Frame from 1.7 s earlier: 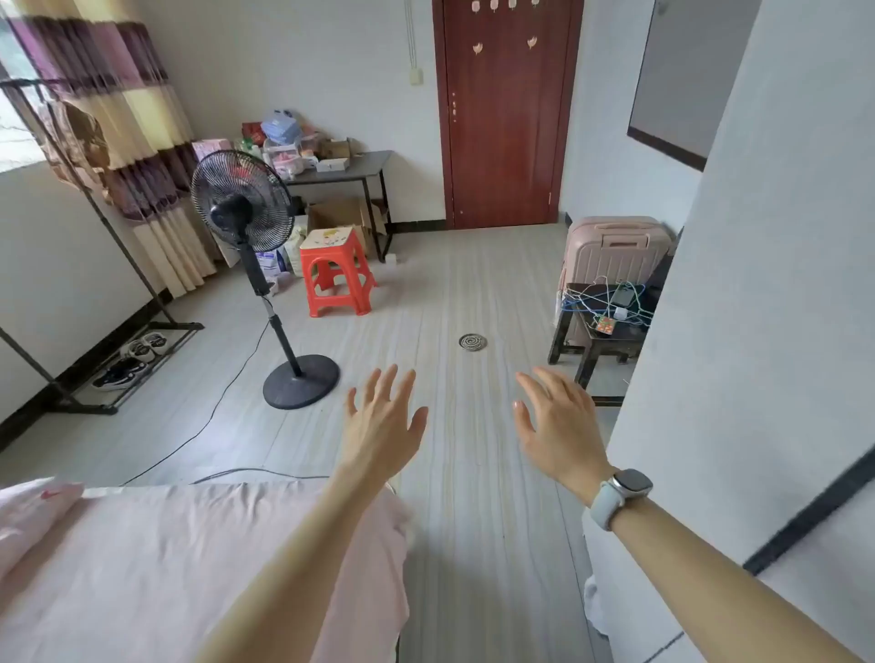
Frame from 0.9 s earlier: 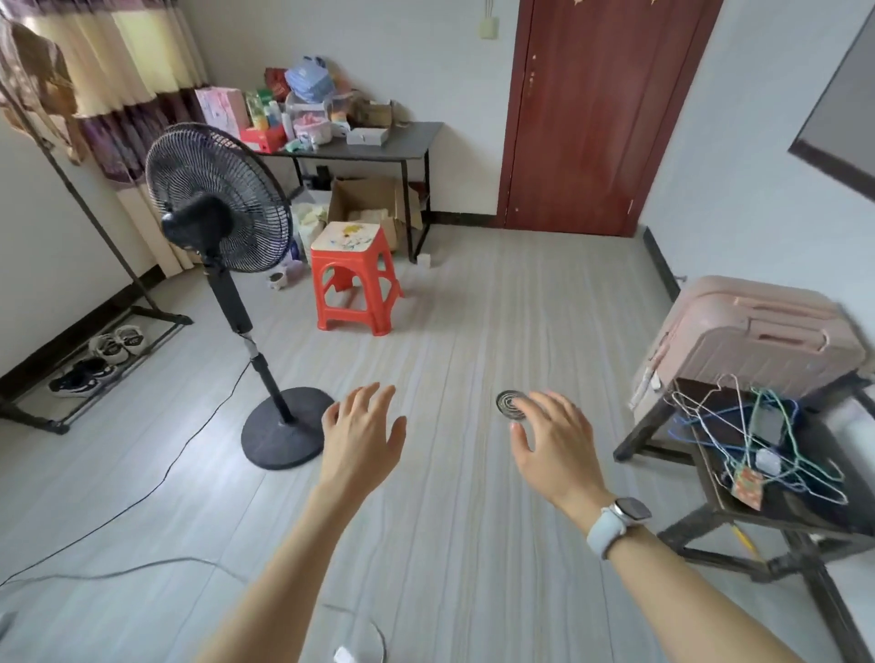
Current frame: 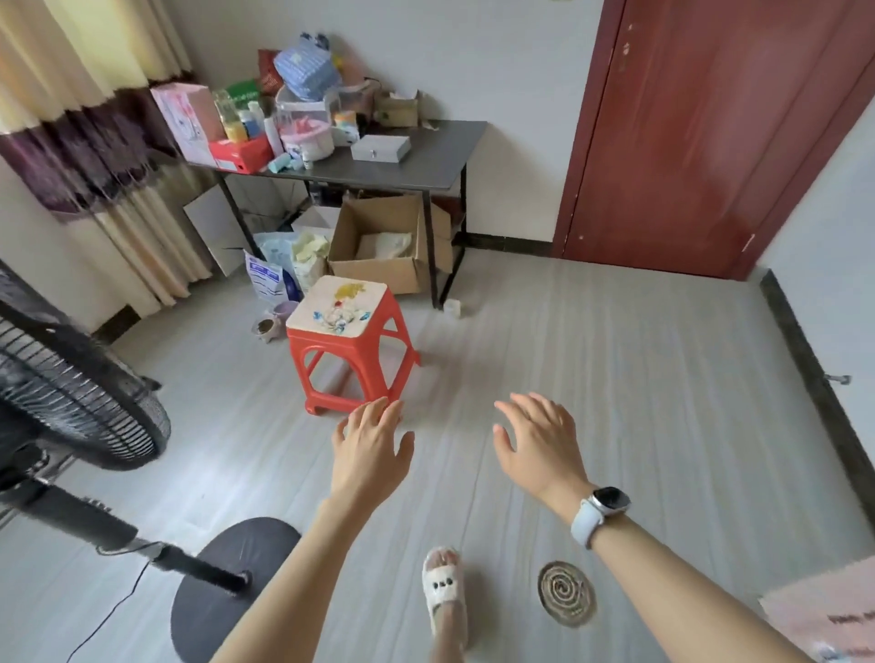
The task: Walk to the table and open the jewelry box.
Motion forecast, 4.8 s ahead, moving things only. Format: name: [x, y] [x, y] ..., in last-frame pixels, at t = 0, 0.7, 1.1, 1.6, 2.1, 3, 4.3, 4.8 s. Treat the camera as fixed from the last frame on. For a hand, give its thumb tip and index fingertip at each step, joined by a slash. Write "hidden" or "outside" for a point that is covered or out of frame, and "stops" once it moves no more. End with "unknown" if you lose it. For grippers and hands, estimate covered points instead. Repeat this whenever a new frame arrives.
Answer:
left hand: [406, 434]/[398, 403] [406, 223]/[402, 214] [397, 155]/[395, 149] [392, 135]/[390, 132] [380, 126]/[377, 122] [368, 149]/[363, 140] [362, 155]/[358, 146] [359, 157]/[349, 151]
right hand: [499, 425]/[499, 419] [452, 217]/[456, 222] [441, 147]/[441, 148] [420, 128]/[420, 129] [401, 121]/[401, 117] [385, 149]/[391, 144] [372, 158]/[374, 157] [382, 157]/[397, 148]

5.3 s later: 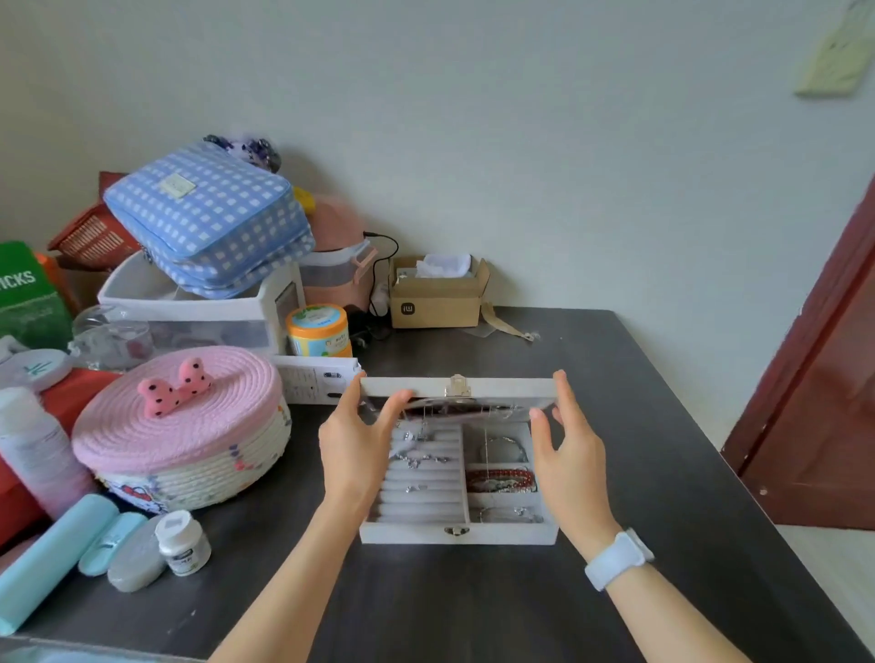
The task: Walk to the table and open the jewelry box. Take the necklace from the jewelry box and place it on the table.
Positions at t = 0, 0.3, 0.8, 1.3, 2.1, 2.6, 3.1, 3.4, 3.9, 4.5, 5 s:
light grey jewelry box: [458, 465] [456, 432] [452, 427] stops
silver heart pendant necklace: hidden hidden [405, 349] [404, 343] [419, 293] [508, 353] [600, 520] [605, 524] [617, 456] [639, 498] [597, 473]
left hand: [407, 385]/[372, 369] [394, 321]/[368, 299] [388, 309]/[385, 296] [383, 315]/[385, 295] [377, 308]/[381, 292] [480, 387]/[501, 384] [554, 546]/[569, 520] [555, 481]/[567, 465] [581, 369]/[584, 363] [613, 505]/[623, 503] [588, 527]/[583, 512]
right hand: [529, 412]/[553, 365] [513, 350]/[532, 304] [507, 332]/[514, 298] [407, 363]/[419, 354] [421, 210]/[420, 218] [554, 272]/[549, 282] [664, 480]/[661, 488] [670, 508]/[657, 491] [626, 484]/[605, 487] [661, 452]/[646, 455] [619, 421]/[598, 407]

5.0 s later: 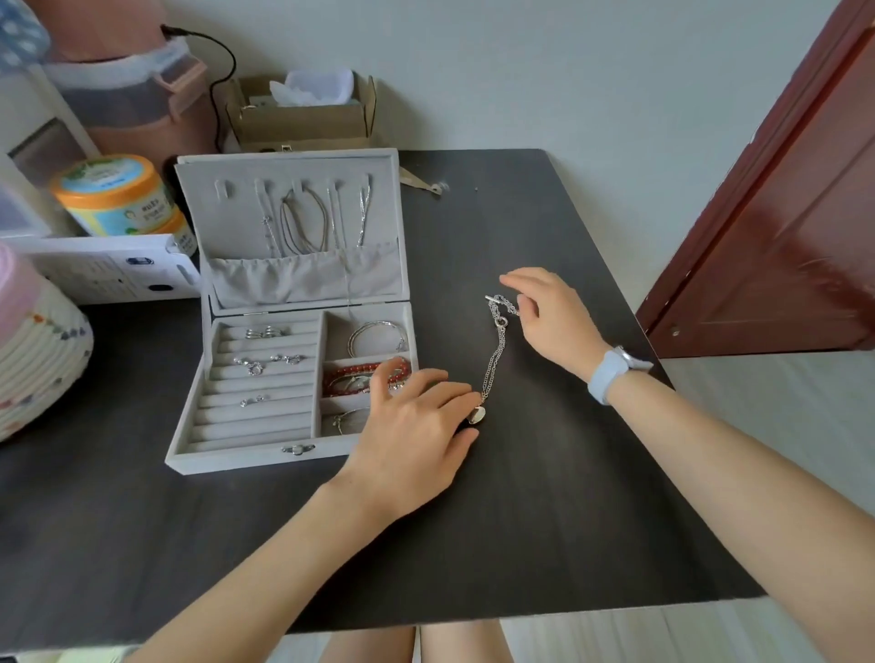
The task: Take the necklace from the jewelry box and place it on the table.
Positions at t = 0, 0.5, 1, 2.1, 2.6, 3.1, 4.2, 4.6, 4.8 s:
silver heart pendant necklace: [494, 360] [469, 338] stops
thin silver necklace with small charms: [267, 219] [267, 219] [267, 219] [266, 201] [231, 189] [220, 135] [490, 329] [499, 346] [497, 365]
left hand: [469, 429]/[469, 408] [474, 438]/[472, 407] [452, 393]/[454, 357] [199, 172]/[212, 150] [195, 175]/[197, 143] [258, 213]/[269, 184] [489, 261]/[503, 268] [419, 298]/[436, 305] [413, 328]/[423, 337]
right hand: [525, 295]/[503, 279] [489, 310]/[476, 283] [474, 289]/[462, 250] [263, 178]/[279, 185] [227, 104]/[240, 115] [242, 24]/[223, 31] [496, 358]/[467, 354] [542, 359]/[538, 381] [562, 355]/[566, 369]

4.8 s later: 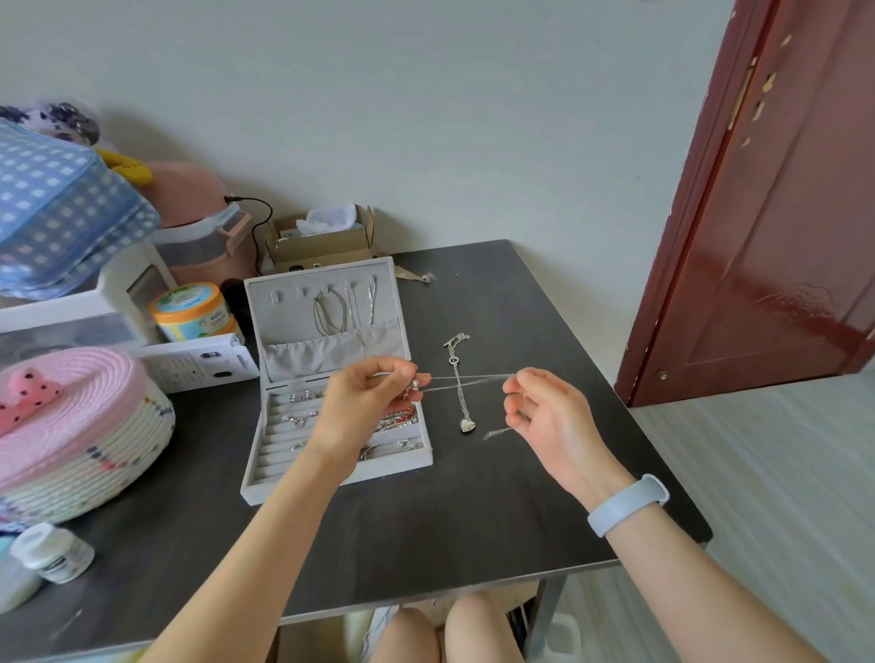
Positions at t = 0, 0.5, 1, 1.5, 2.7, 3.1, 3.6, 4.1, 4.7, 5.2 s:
thin silver necklace with small charms: [468, 383] [465, 381] [508, 393] [518, 379] [489, 373] stops
brown cord necklace with round pendant: [330, 310] [330, 310] [330, 310] [330, 310] [330, 310] [330, 310] [324, 309] [322, 295] [298, 288] [293, 236]
left hand: [411, 365]/[418, 371] [405, 364]/[411, 369] [459, 396]/[461, 395] [498, 388]/[504, 387] [505, 432]/[499, 415] [392, 350]/[393, 340] [280, 295]/[277, 273] [278, 305]/[275, 276] [283, 242]/[288, 241] [222, 165]/[238, 179]
right hand: [514, 375]/[515, 381] [514, 375]/[517, 368] [563, 378]/[548, 369] [520, 333]/[509, 336] [485, 343]/[474, 324] [449, 308]/[438, 288] [326, 283]/[338, 282] [323, 265]/[329, 270] [322, 278]/[308, 263] [334, 270]/[303, 266]

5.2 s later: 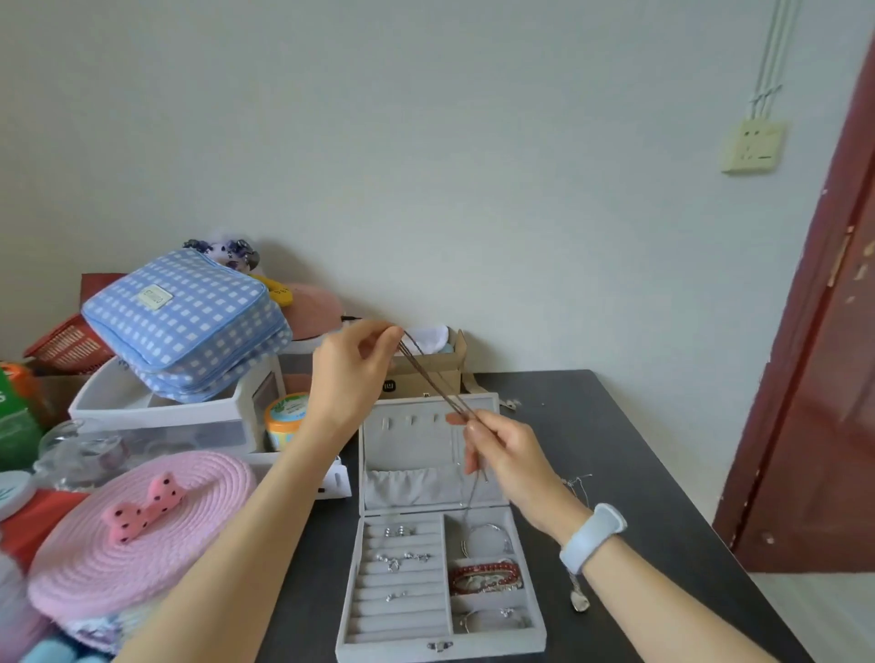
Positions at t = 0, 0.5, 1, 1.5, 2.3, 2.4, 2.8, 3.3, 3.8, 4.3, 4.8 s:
brown cord necklace with round pendant: [444, 391] [635, 511] [622, 500] [611, 511] stops
fine silver chain necklace: [455, 441] [455, 441] [455, 441] [455, 441] [455, 441] [455, 441] [455, 441] [456, 427] [462, 439] [456, 409] [545, 454]
left hand: [393, 324]/[403, 336] [585, 450]/[595, 460] [590, 452]/[593, 457] [617, 477]/[617, 454] [567, 469]/[570, 442] [529, 449]/[530, 430] [413, 408]/[408, 397] [408, 410]/[409, 400] [406, 421]/[408, 402] [423, 413]/[426, 392] [553, 506]/[561, 493]
right hand: [468, 419]/[443, 415] [676, 554]/[657, 529] [650, 529]/[642, 528] [674, 539]/[657, 513] [615, 519]/[605, 482] [589, 500]/[577, 468] [481, 421]/[479, 418] [455, 442]/[459, 441] [464, 389]/[461, 397] [468, 335]/[460, 345] [571, 360]/[566, 373]

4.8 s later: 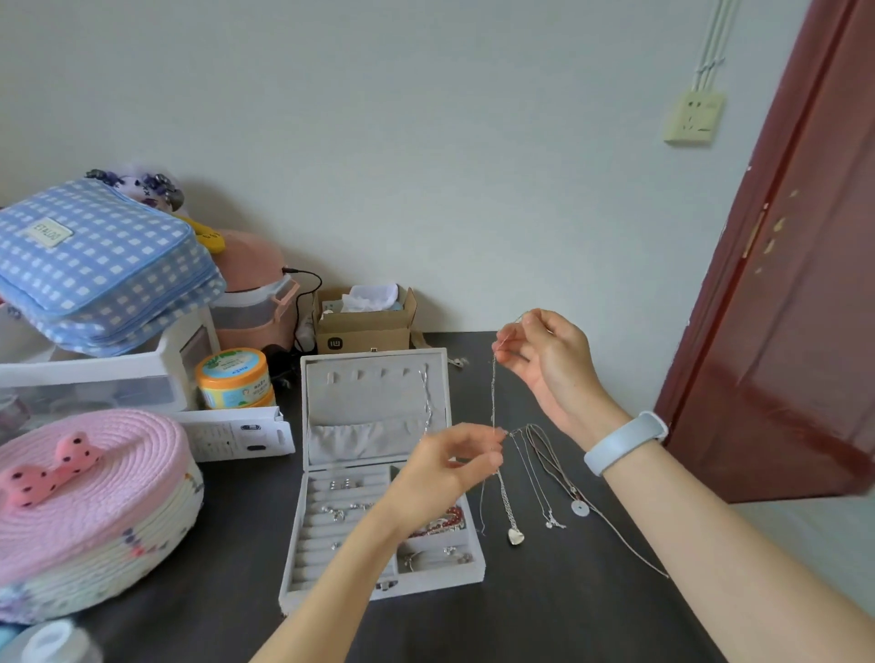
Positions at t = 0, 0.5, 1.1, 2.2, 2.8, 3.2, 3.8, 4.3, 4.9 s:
fine silver chain necklace: [494, 403] [569, 511] [545, 525] [630, 469] [576, 456] stops
left hand: [499, 453]/[508, 440] [529, 534]/[547, 530] [546, 451]/[554, 449] [635, 507]/[645, 503] [619, 523]/[614, 515] [616, 546]/[609, 525] [592, 525]/[592, 505] [432, 419]/[432, 402] [376, 382]/[369, 352]
right hand: [522, 313]/[517, 324] [636, 439]/[630, 448] [539, 535]/[513, 530] [624, 425]/[612, 426] [575, 405]/[559, 401] [576, 438]/[571, 418] [604, 434]/[594, 410] [496, 401]/[486, 387] [428, 386]/[432, 393]

